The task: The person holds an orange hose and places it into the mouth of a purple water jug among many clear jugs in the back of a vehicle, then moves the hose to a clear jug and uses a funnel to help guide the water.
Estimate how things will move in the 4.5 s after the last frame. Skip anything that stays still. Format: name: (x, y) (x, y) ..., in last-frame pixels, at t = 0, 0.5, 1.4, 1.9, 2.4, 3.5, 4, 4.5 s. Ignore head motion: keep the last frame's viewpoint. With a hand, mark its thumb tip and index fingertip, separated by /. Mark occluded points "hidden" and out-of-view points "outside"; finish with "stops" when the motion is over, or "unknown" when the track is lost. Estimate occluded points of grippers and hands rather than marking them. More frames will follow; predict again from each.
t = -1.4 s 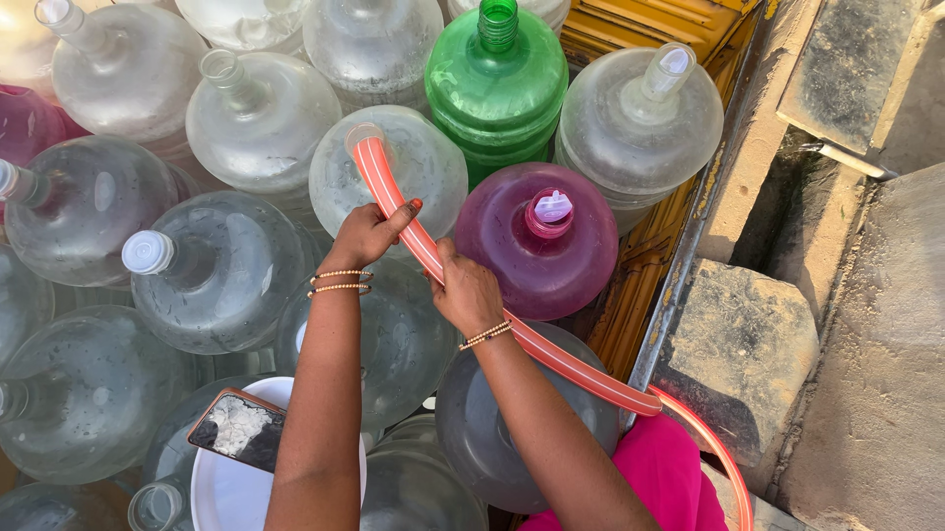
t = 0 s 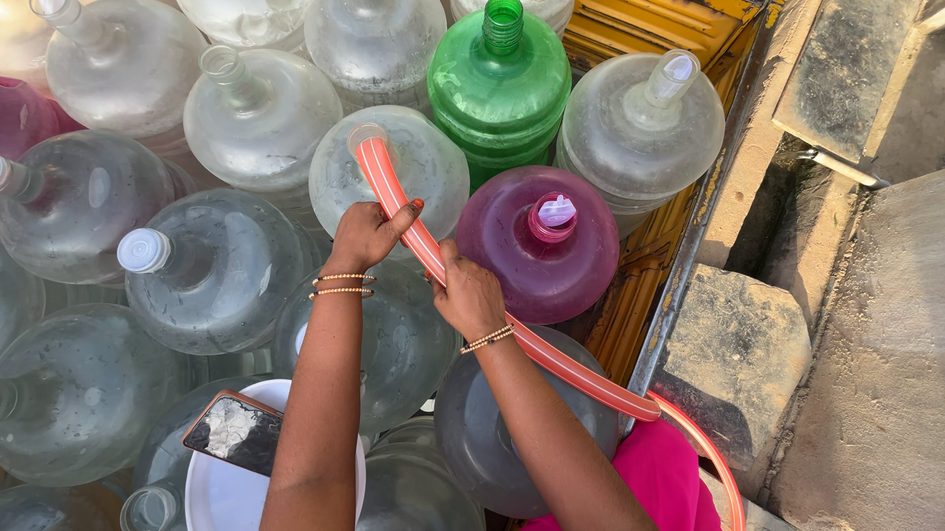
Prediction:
left hand: (419, 205)/(400, 239) (420, 205)/(394, 238) (421, 205)/(398, 239) (420, 205)/(398, 239) (420, 204)/(391, 219) (414, 197)/(390, 199) (413, 199)/(383, 197) (416, 198)/(391, 198)
right hand: (436, 278)/(448, 254) (434, 278)/(446, 251) (430, 279)/(448, 252) (431, 275)/(447, 254) (436, 276)/(449, 254) (441, 288)/(461, 269) stops

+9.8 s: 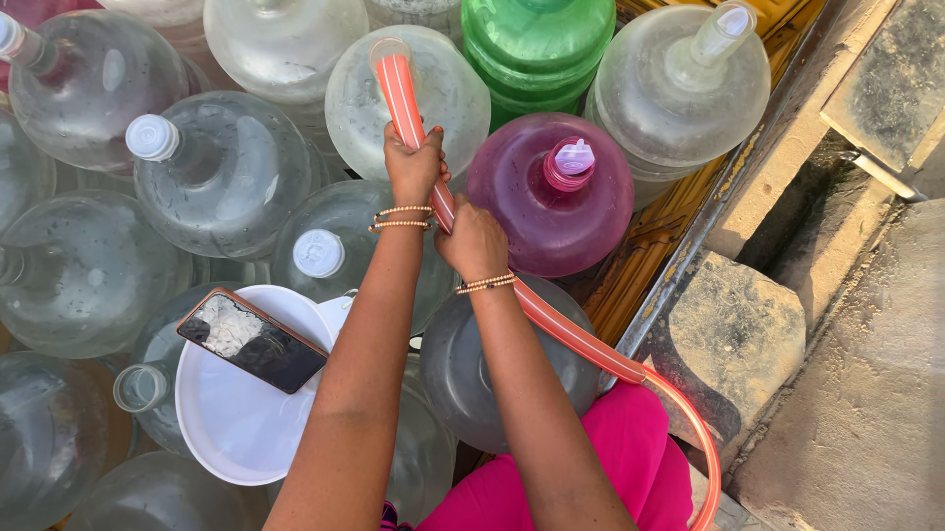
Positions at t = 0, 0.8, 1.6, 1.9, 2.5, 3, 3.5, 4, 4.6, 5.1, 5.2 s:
left hand: (438, 131)/(418, 125) (437, 132)/(417, 115) (435, 134)/(412, 110) (436, 135)/(411, 112) (433, 133)/(380, 89) (453, 189)/(431, 166) (447, 188)/(431, 168) (447, 189)/(432, 171) (441, 190)/(428, 169) (449, 182)/(430, 166) (451, 182)/(431, 166)
right hand: (444, 232)/(458, 215) (441, 221)/(457, 206) (442, 218)/(458, 199) (441, 217)/(459, 204) (441, 216)/(460, 205) (439, 214)/(456, 203) (420, 209)/(450, 198) (426, 152)/(439, 219) (415, 210)/(446, 200) (444, 233)/(463, 221) (445, 231)/(464, 216)

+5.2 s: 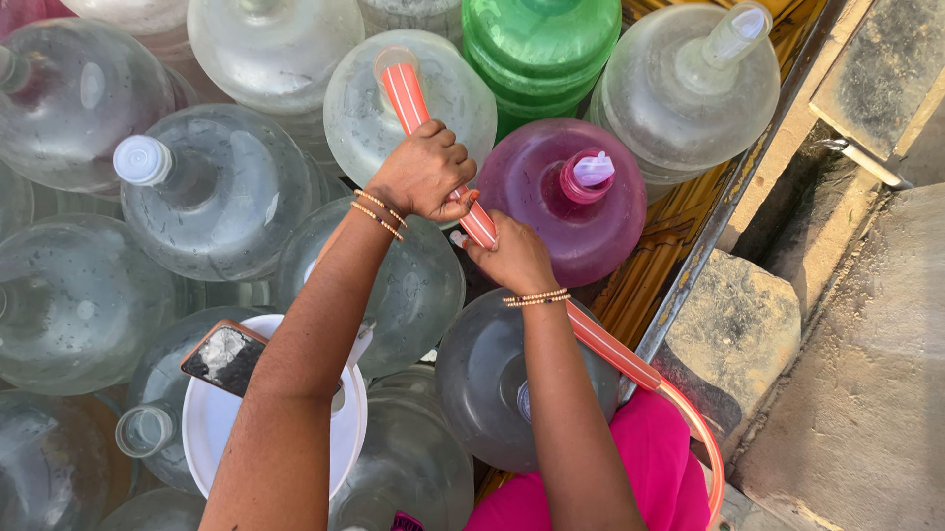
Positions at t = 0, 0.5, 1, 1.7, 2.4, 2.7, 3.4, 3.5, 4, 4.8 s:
orange striped hose: (583, 329) (561, 310) (554, 303) (573, 320) stops
right hand: (466, 247)/(484, 229) (406, 237)/(458, 152) (418, 205)/(467, 143) (453, 235)/(480, 226) (459, 234)/(482, 226) (461, 234)/(482, 226) (458, 233)/(482, 227) (457, 233)/(481, 228) (445, 225)/(480, 231) (443, 225)/(481, 229)

